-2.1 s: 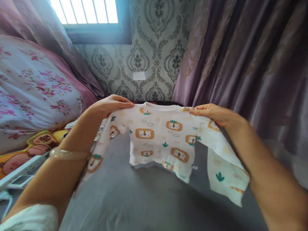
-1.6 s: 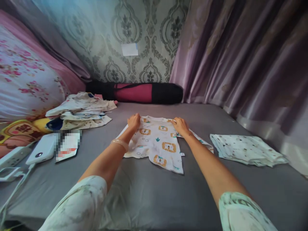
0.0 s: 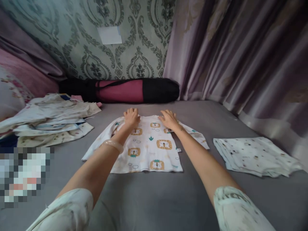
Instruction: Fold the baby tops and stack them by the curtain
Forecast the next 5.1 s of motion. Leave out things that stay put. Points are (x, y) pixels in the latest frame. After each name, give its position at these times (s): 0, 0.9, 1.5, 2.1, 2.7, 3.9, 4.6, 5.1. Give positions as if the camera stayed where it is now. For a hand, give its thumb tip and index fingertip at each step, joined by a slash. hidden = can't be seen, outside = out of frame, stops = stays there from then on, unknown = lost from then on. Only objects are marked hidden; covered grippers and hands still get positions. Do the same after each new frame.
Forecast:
left hand: (139, 117)/(138, 112) (170, 126)/(170, 120) (171, 127)/(171, 122) (171, 127)/(171, 122) (167, 123)/(167, 119) (168, 131)/(165, 124) (145, 162)/(146, 147) (94, 146)/(94, 143)
right hand: (161, 117)/(161, 113) (198, 128)/(193, 124) (207, 128)/(203, 127) (209, 129)/(207, 126) (170, 123)/(169, 118) (190, 123)/(192, 118) (151, 120)/(156, 115) (150, 120)/(155, 114)

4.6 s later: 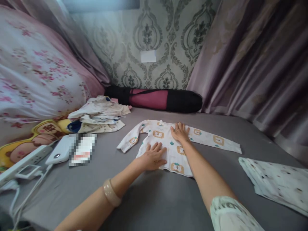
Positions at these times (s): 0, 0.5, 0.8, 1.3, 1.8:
left hand: (166, 162)/(167, 150) (126, 140)/(125, 137) (126, 141)/(122, 140) (122, 130)/(118, 129) unknown
right hand: (172, 127)/(176, 124) (171, 127)/(176, 122) (160, 125)/(157, 123) (151, 126)/(150, 123) (148, 126)/(149, 122)

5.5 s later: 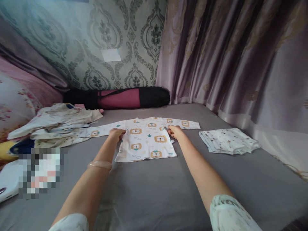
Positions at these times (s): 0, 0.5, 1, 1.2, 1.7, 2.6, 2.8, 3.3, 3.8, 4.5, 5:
left hand: (127, 131)/(125, 130) (127, 130)/(126, 129) (127, 130)/(125, 129) (126, 131)/(125, 128) (123, 134)/(126, 130) (124, 144)/(120, 146) (122, 144)/(120, 145) (121, 143)/(122, 142) (136, 138)/(133, 131) (134, 139)/(132, 132) (154, 153)/(148, 144)
right hand: (167, 127)/(167, 128) (165, 128)/(166, 128) (164, 127)/(165, 127) (165, 127)/(167, 126) (168, 132)/(166, 127) (152, 142)/(152, 135) (152, 142)/(153, 135) (152, 141)/(152, 135) (149, 140)/(150, 133) (167, 154)/(165, 144) (153, 138)/(153, 134)

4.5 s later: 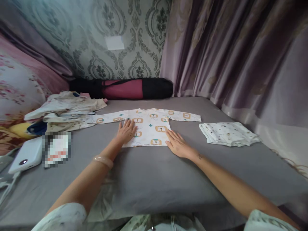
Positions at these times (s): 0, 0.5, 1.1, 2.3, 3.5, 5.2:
left hand: (136, 127)/(134, 121) (154, 140)/(149, 132) (154, 140)/(149, 132) (144, 137)/(133, 130) (148, 140)/(140, 131) (165, 116)/(166, 112)
right hand: (167, 142)/(165, 133) (154, 127)/(154, 123) (149, 113)/(154, 109) (133, 113)/(137, 109) (149, 113)/(152, 109) (189, 108)/(191, 109)

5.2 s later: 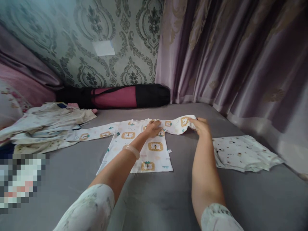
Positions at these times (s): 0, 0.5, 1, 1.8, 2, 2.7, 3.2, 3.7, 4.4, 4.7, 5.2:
left hand: (161, 128)/(162, 123) (166, 132)/(163, 121) (167, 132)/(162, 121) (128, 130)/(127, 126) (127, 126)/(127, 123) (129, 126)/(134, 127) (130, 128)/(129, 126) (130, 130)/(129, 125) (134, 133)/(134, 127) stops
right hand: (188, 119)/(191, 120) (188, 105)/(192, 107) (167, 105)/(170, 104) unknown

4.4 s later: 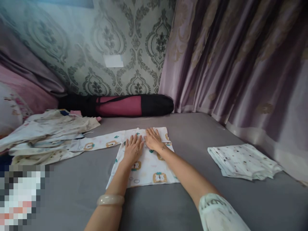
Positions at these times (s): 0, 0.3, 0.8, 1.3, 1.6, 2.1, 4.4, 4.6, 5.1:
left hand: (142, 142)/(141, 136) (142, 143)/(141, 138) (142, 144)/(140, 137) (136, 142)/(134, 136) (134, 141)/(133, 136) (125, 138)/(125, 136) (86, 139)/(85, 134) (83, 135)/(82, 132) (74, 121)/(81, 122)
right hand: (146, 136)/(146, 130) (147, 135)/(150, 129) (160, 133)/(164, 128) (154, 131)/(161, 127) (154, 132)/(161, 127) (142, 136)/(143, 130) (126, 137)/(132, 129) (126, 134)/(126, 132) (119, 141)/(125, 133)

